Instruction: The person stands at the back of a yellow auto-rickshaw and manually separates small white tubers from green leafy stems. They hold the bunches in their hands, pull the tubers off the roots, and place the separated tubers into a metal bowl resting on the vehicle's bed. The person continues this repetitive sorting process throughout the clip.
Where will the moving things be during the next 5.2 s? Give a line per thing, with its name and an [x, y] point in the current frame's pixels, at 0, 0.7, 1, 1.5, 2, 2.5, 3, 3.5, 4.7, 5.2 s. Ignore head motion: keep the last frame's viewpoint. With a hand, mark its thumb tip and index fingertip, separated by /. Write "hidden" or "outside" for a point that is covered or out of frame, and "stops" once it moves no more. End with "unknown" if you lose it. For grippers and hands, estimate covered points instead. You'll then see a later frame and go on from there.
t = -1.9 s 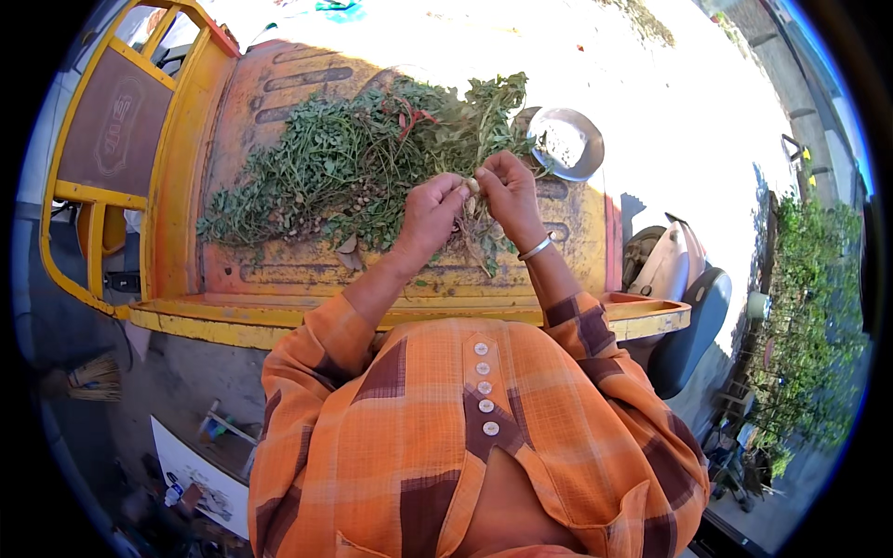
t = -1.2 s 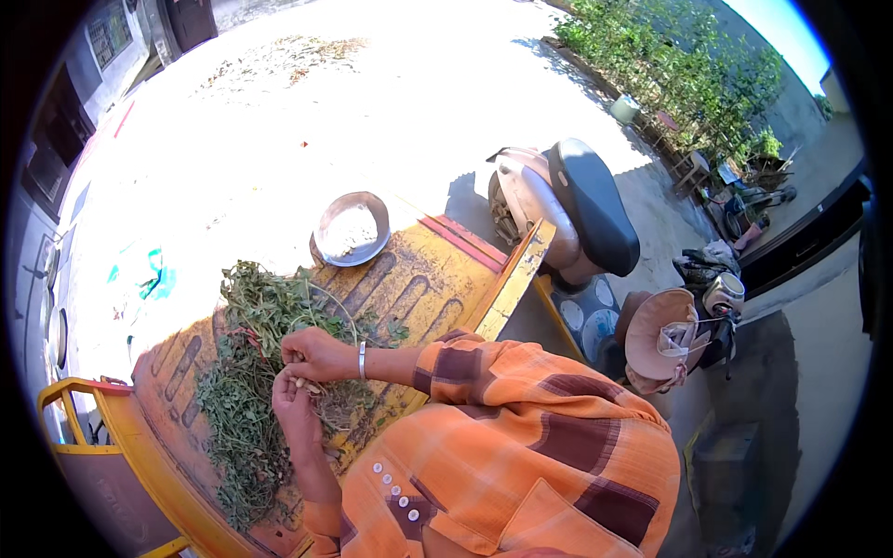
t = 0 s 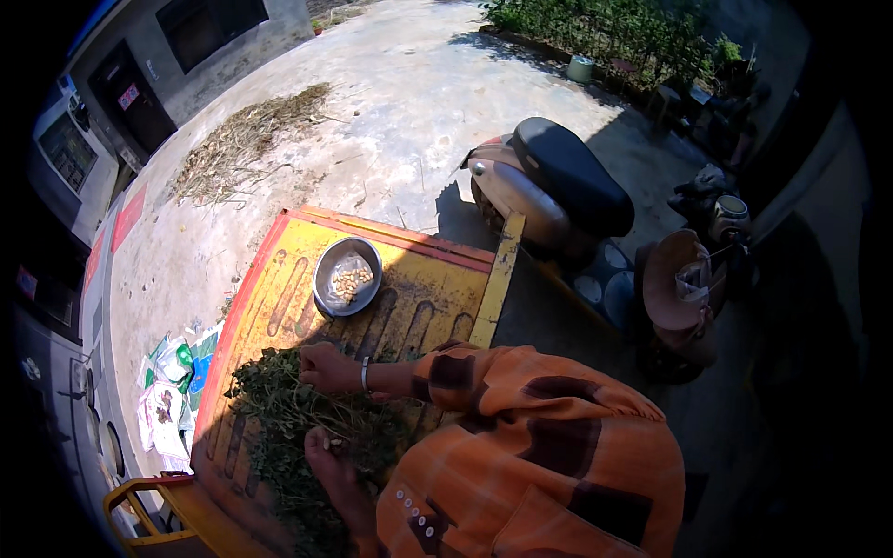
large leafy peanut plant bunch: [290, 398] [299, 389] [296, 379] [289, 387] [289, 398] [306, 387] [309, 397] [328, 390] [280, 382] [144, 429]
left hand: [319, 433]/[323, 442] [327, 445]/[323, 429] [328, 423]/[326, 418] [332, 423]/[333, 421] [325, 428]/[330, 433] [301, 438]/[306, 441] [316, 450]/[318, 448] [341, 452]/[334, 444] [318, 447]/[317, 445] [309, 472]/[298, 462]
right hand: [304, 382]/[313, 374] [332, 449]/[331, 437] [318, 424]/[315, 416] [324, 421]/[329, 417] [315, 431]/[315, 424] [363, 286]/[367, 290] [331, 286]/[335, 289] [411, 399]/[401, 385] [416, 383]/[414, 370] [415, 375]/[416, 364]

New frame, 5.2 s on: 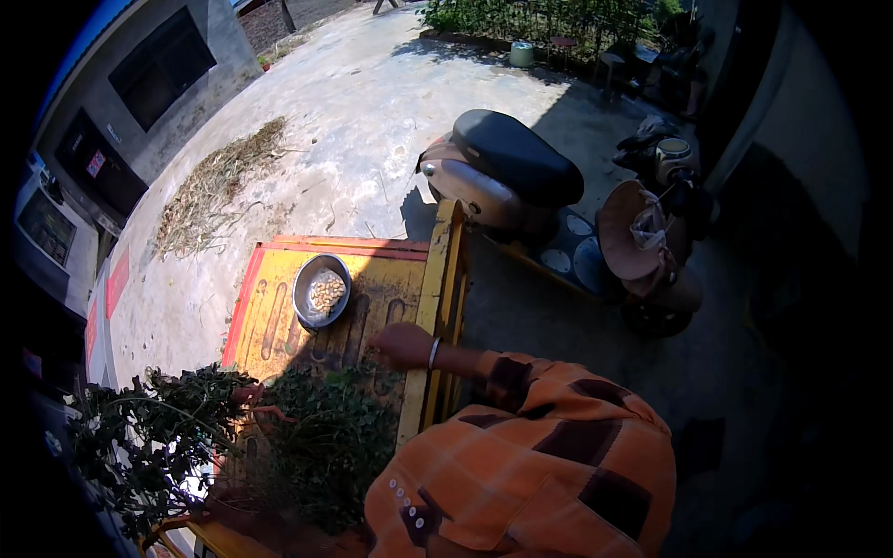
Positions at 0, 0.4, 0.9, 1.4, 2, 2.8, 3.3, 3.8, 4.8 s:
large leafy peanut plant bunch: [156, 439] [203, 438] [283, 440] [256, 441] [263, 425] [263, 417] [257, 433] [255, 412] [246, 442]
left hand: [303, 461]/[292, 453] [290, 480]/[272, 467] [286, 484]/[304, 470] [282, 455]/[284, 447] [300, 440]/[299, 436] [302, 441]/[299, 436] [283, 462]/[285, 451] [305, 440]/[299, 434] [281, 463]/[279, 453]
right hand: [379, 357]/[379, 349] [372, 359]/[375, 351] [380, 350]/[375, 342] [372, 358]/[370, 352] [320, 426]/[324, 429] [319, 430]/[324, 428] [321, 424]/[322, 423] [314, 411]/[311, 412] [321, 397]/[322, 403]

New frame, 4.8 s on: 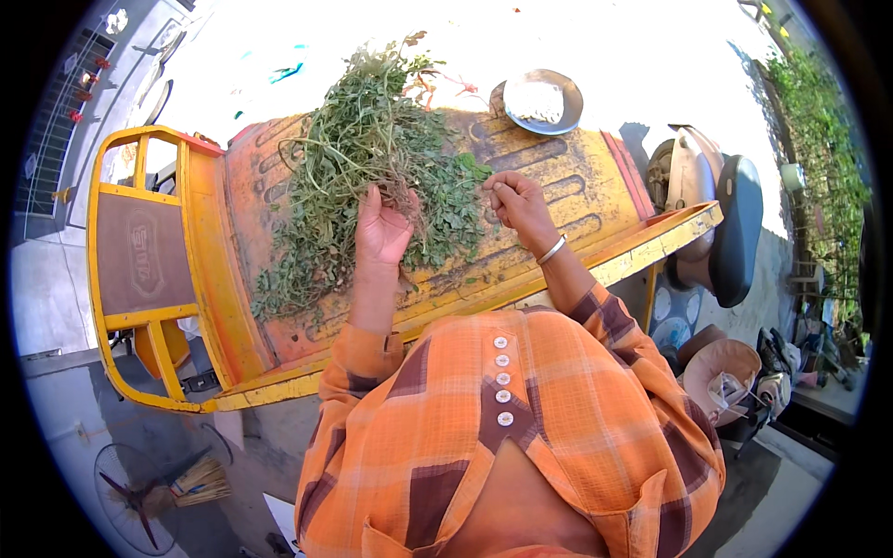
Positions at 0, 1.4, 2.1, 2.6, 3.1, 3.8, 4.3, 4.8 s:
large leafy peanut plant bunch: [366, 133] [390, 161] [398, 154] [385, 163] [391, 167] [326, 139] [306, 169] outside
left hand: [375, 188]/[385, 177] [444, 194]/[449, 193] [440, 189]/[443, 187] [446, 192]/[447, 194] [430, 185]/[452, 191] [403, 191]/[397, 192] [300, 240]/[289, 231] outside
right hand: [494, 184]/[486, 188] [459, 206]/[460, 207] [476, 196]/[479, 188] [473, 203]/[472, 206] [469, 212]/[464, 208] [560, 109]/[561, 116] [592, 169]/[589, 174] [573, 175]/[570, 173]

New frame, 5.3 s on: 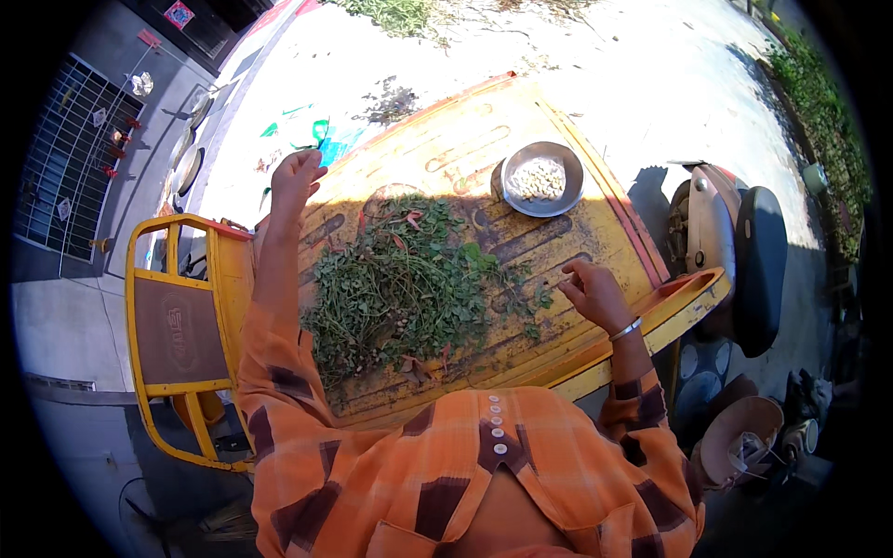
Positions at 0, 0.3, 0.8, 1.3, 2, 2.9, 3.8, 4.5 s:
small thin-stemmed peanut plant: hidden hidden [419, 302] [412, 278] [389, 336] [417, 371] [407, 374] [399, 385]
left hand: [316, 153]/[316, 153] [305, 356]/[299, 348] [328, 366]/[322, 361] [333, 369]/[326, 364] [350, 357]/[342, 347] [400, 337]/[409, 331] [399, 338]/[403, 325] [375, 341]/[381, 349]
right hand: [564, 286]/[569, 273] [545, 311]/[548, 300] [416, 310]/[421, 311] [390, 265]/[391, 248] [390, 321]/[393, 310] [404, 318]/[411, 316] [394, 334]/[394, 328] [406, 359]/[413, 356]

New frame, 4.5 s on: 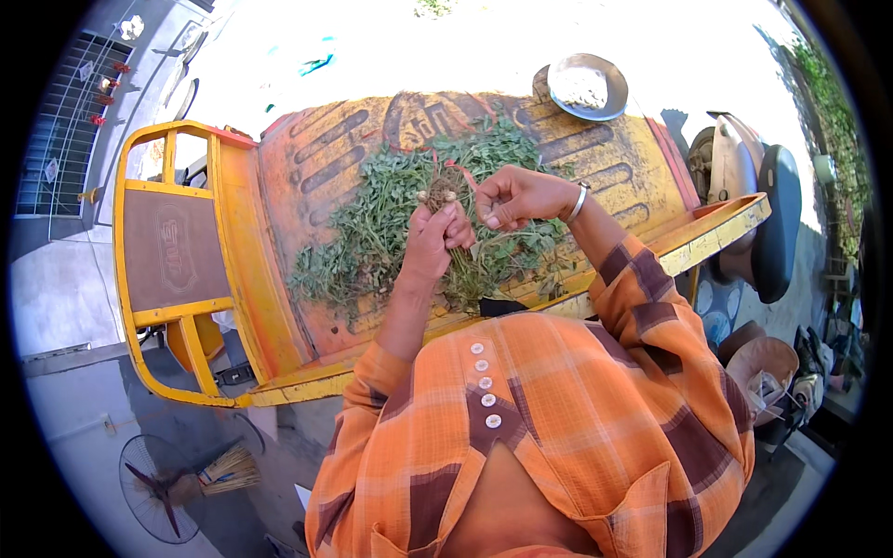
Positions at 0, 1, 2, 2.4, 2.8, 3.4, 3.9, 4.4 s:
small thin-stemmed peanut plant: [472, 258] [464, 252] [458, 262] [454, 260] [459, 250] [442, 215] [418, 182] [385, 146]
peanut plant with long stem and many pods: hidden hidden hidden hidden hidden hidden [458, 245] [480, 238]
left hand: [445, 202]/[452, 213] [457, 197]/[457, 199] [462, 204]/[461, 208] [465, 200]/[465, 207] [445, 198]/[450, 208] [405, 185]/[415, 187] [349, 190]/[372, 178] [459, 216]/[459, 205]
right hand: [486, 221]/[491, 222] [467, 194]/[474, 193] [456, 202]/[449, 190] [460, 190]/[462, 182] [513, 136]/[520, 134] [556, 99]/[558, 100] [485, 199]/[493, 174] [458, 158]/[459, 153]

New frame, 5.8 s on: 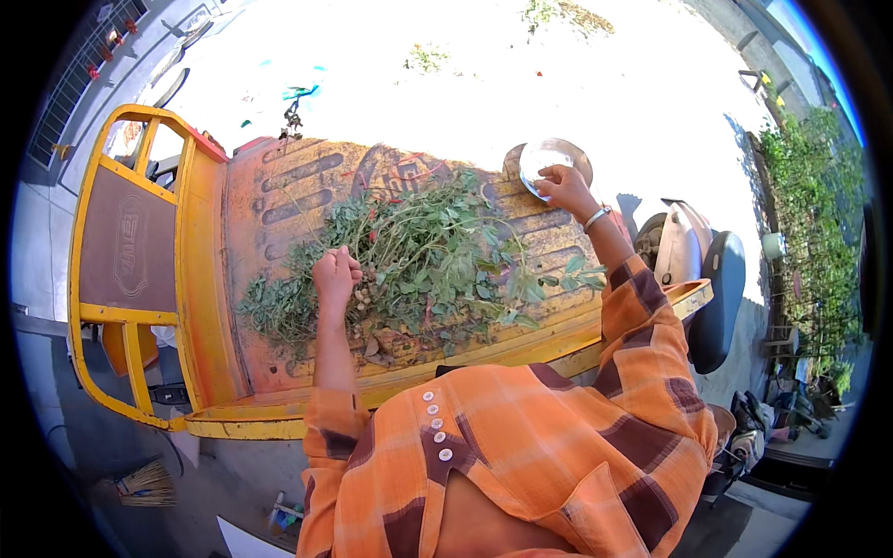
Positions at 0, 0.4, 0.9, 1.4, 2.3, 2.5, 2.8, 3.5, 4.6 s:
peanut plant with long stem and many pods: [426, 251] [425, 239] [448, 208] [449, 216] [394, 213] [392, 217] [392, 217] [396, 217] [408, 223]
left hand: [342, 245]/[352, 263] [323, 235]/[344, 248] [339, 234]/[363, 243] [393, 272]/[383, 232] [372, 247]/[359, 258] [384, 248]/[369, 260] [373, 245]/[363, 258] [377, 246]/[370, 254] [395, 256]/[379, 262]
right hand: [535, 180]/[538, 174] [500, 300]/[494, 288] [418, 233]/[408, 236] [424, 235]/[405, 241] [427, 259]/[435, 241] [420, 250]/[430, 238] [422, 266]/[422, 254] [424, 250]/[428, 245] [432, 240]/[436, 238]

